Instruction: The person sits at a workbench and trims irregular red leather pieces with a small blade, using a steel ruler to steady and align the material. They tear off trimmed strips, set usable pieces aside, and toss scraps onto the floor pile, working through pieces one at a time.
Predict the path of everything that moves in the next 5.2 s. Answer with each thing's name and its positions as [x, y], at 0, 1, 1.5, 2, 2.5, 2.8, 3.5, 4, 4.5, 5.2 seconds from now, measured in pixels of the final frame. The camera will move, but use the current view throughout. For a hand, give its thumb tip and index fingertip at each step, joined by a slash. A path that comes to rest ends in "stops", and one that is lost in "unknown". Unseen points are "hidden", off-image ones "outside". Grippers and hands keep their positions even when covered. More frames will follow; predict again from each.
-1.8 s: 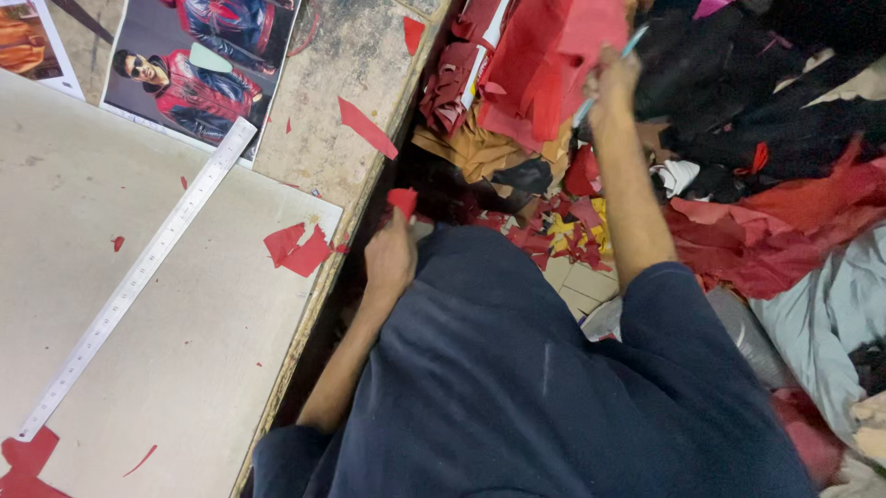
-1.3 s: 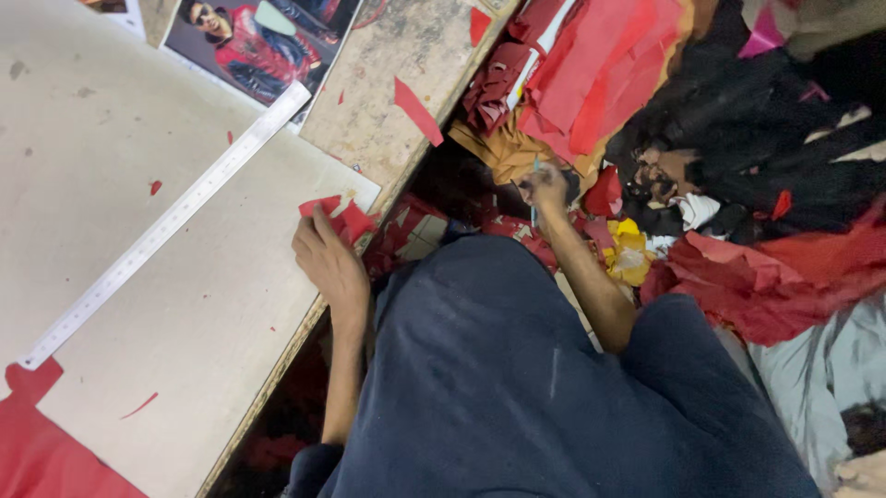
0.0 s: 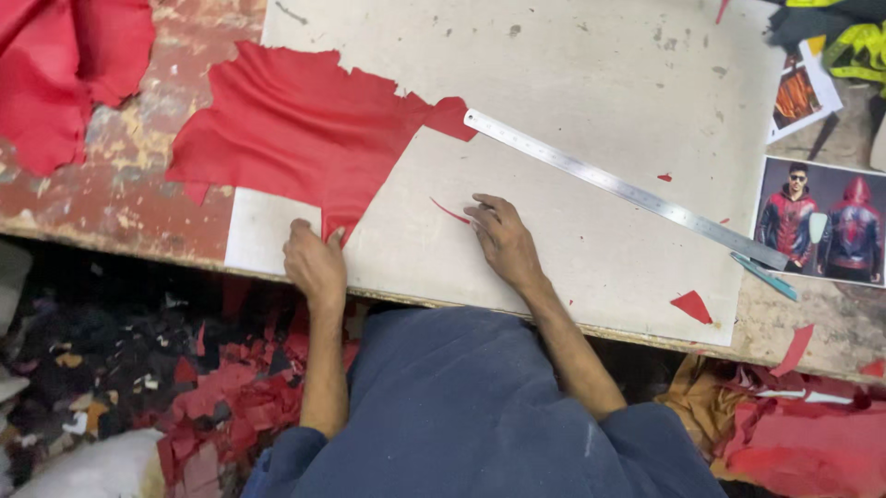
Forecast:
broad red leather hide: [298, 131] outside outside outside outside outside hidden hidden hidden hidden
long tapered red leather piece: hidden hidden outside outside [477, 59] outside [484, 199] [473, 243] [486, 269] [427, 277]
ragged red leather end piece: hidden hidden hidden hidden hidden hidden [728, 294] [726, 300] [733, 295] [710, 309]
right hand: [479, 230]/[472, 213] [511, 249]/[509, 236] [647, 11]/outside outside [570, 87]/[556, 54] [847, 45]/[840, 9] [712, 335]/[705, 320] [634, 269]/[653, 276] [656, 285]/[667, 276] [605, 317]/[612, 324]

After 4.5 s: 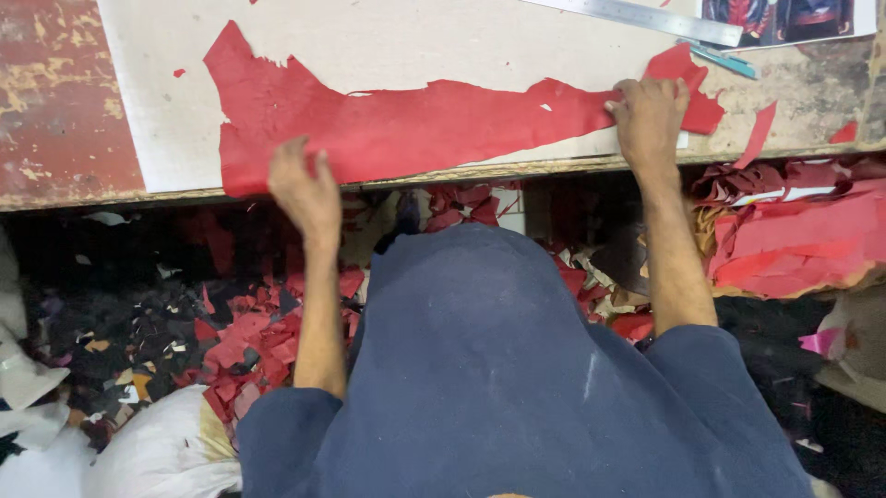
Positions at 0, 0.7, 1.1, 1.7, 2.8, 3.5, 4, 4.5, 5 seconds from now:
teal utility knife: [720, 58] [720, 58] [720, 58] [720, 58] [720, 58] [723, 62] [532, 90] [446, 91] [560, 103]
long tapered red leather piece: [422, 127] [359, 148] [340, 148] [381, 148] [450, 87] [447, 94] [416, 96] [445, 101] [435, 103]
ragged red leather end piece: [688, 86] [659, 101] [586, 227] hidden hidden hidden hidden hidden hidden
left hand: [323, 151]/[305, 136] [526, 156]/[533, 150] [465, 225]/[478, 224] [477, 103]/[478, 112] [349, 17]/outside [275, 54]/[278, 41] [298, 51]/[287, 54] [298, 59]/[287, 63] [297, 61]/[285, 71]
right hand: [609, 102]/[619, 88] [556, 146]/[563, 150] [617, 280]/[617, 287] [510, 208]/[544, 199] [588, 96]/[613, 79] [701, 61]/[701, 32] [520, 70]/[515, 63] [397, 100]/[390, 92] [547, 108]/[545, 99]

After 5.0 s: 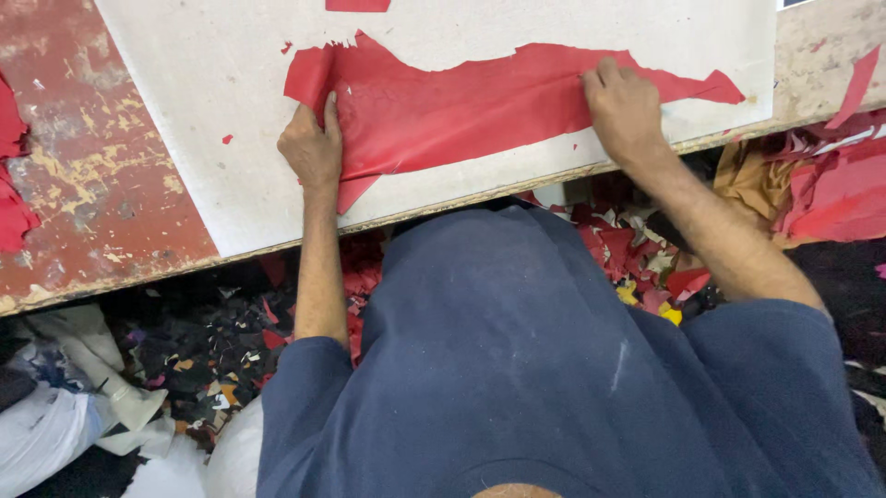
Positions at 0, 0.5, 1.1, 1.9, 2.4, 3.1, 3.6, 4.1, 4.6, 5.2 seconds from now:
teal utility knife: [609, 79] [557, 199] [524, 164] [483, 121] [521, 76] [615, 63] [733, 234] [609, 1] outside outside
long tapered red leather piece: [478, 108] [483, 116] [471, 109] [378, 98] [368, 84] outside hidden hidden hidden hidden
rectangular red leather piece: hidden hidden [492, 142] [492, 142] [492, 142] [492, 142] [492, 142] [492, 142] [477, 147] outside
narrow red leather offcut: hidden hidden hidden [599, 97] [599, 97] [629, 69] hidden hidden hidden hidden
small pentagonal red leather scrap: [357, 4] [357, 4] [357, 4] [357, 4] [357, 4] [357, 4] [357, 4] [357, 4] [357, 4] [329, 1]
left hand: [331, 93]/[320, 105] [335, 101]/[326, 120] [346, 112]/[340, 128] [402, 171]/[395, 136] [378, 162]/[387, 142] [436, 55]/[443, 37] [646, 279]/[714, 255] [844, 297]/outside [416, 60]/[403, 26] [336, 25]/[305, 11]
right hand: [596, 89]/[594, 80] [554, 195]/[559, 183] [448, 215]/[443, 188] [427, 118]/[432, 97] [488, 67]/[484, 57] [590, 62]/[615, 36] [705, 225]/[704, 215] [606, 19]/outside [503, 136]/[505, 118] [883, 165]/outside

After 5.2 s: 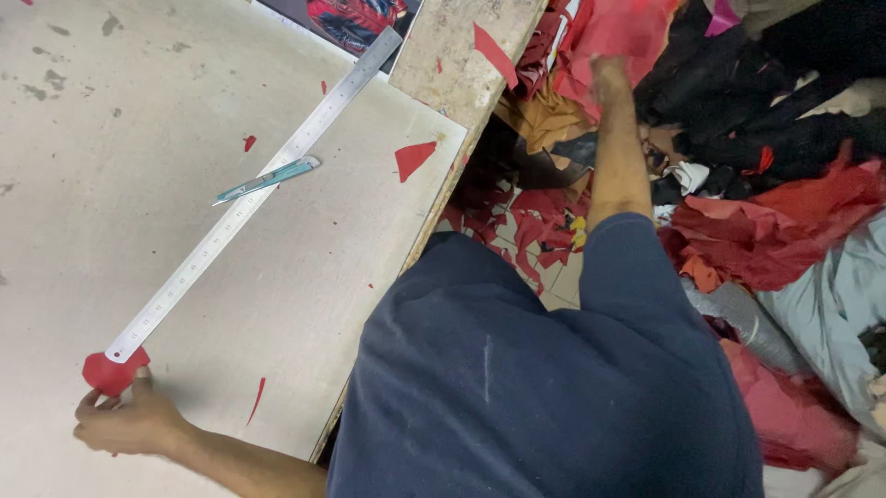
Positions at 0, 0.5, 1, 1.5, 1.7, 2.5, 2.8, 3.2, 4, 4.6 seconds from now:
steel ruler: [253, 196] [253, 196] [239, 194] [247, 136] [321, 27] [269, 33] stops
teal utility knife: [267, 180] [267, 180] [267, 180] [288, 192] [298, 150] [303, 90] stops
small pentagonal red leather scrap: [115, 371] outside hidden hidden hidden hidden hidden hidden hidden hidden
long irregular red leather piece: hidden hidden hidden hidden hidden outside outside [189, 184] [182, 208] [189, 213]
thin ragged red leather strip: hidden hidden hidden hidden hidden hidden hidden [271, 378] outside outside
left hand: [139, 375]/[105, 397] [1, 495]/outside [343, 222]/[333, 190] [312, 191]/[315, 174] [328, 159]/[331, 145] unknown
right hand: [587, 46]/[603, 35] [576, 111]/[587, 95] [335, 113]/[302, 71] [425, 107]/[427, 98] [456, 81]/[456, 68] [365, 184]/[348, 139] [368, 184]/[352, 139] [366, 163]/[351, 115] [346, 336]/[310, 352] [279, 280]/[238, 285]

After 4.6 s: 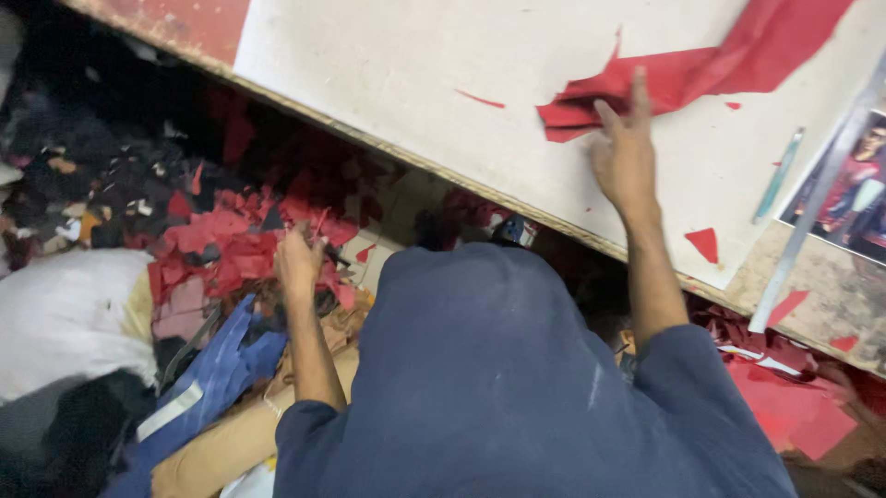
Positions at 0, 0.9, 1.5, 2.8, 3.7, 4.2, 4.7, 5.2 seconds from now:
long irregular red leather piece: [699, 72] [553, 83] [581, 204] [550, 116] [749, 201] [871, 256] [770, 124] [770, 124]
fan-shaped red leather piece: hidden hidden hidden hidden hidden [660, 140] [720, 236] [647, 202]
left hand: [324, 236]/[310, 217] [479, 121]/[451, 109] [535, 226]/[525, 216] [320, 149]/[310, 154] [588, 242]/[563, 256] [696, 119]/[685, 131] [669, 212]/[671, 203] [581, 170]/[576, 163]
right hand: [594, 141]/[597, 104] [586, 80]/[559, 61] [551, 236]/[538, 224] [643, 34]/[649, 45] outside outside [798, 241]/[805, 227] [738, 190]/[755, 183]

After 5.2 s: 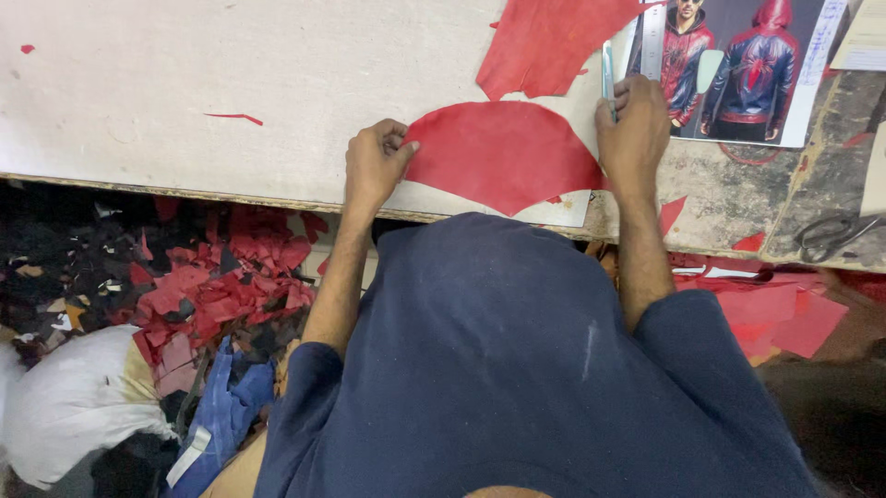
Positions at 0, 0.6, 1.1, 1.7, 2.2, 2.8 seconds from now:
teal utility knife: [609, 83] [586, 180] [793, 375] [772, 242] [456, 104] [363, 115]
long irregular red leather piece: [550, 39] [550, 39] [552, 32] [338, 1] [330, 56] [334, 83]
fan-shaped red leather piece: [501, 155] [489, 146] [745, 322] [735, 328] hidden hidden
left hand: [415, 145]/[409, 137] [434, 171]/[445, 164] [546, 107]/[555, 62] [285, 49]/[292, 48] [302, 134]/[286, 127] [326, 166]/[293, 161]
right hand: [605, 105]/[619, 92] [553, 180]/[569, 147] [761, 331]/[778, 331] [747, 220]/[769, 207] [469, 103]/[467, 93] [391, 115]/[382, 102]

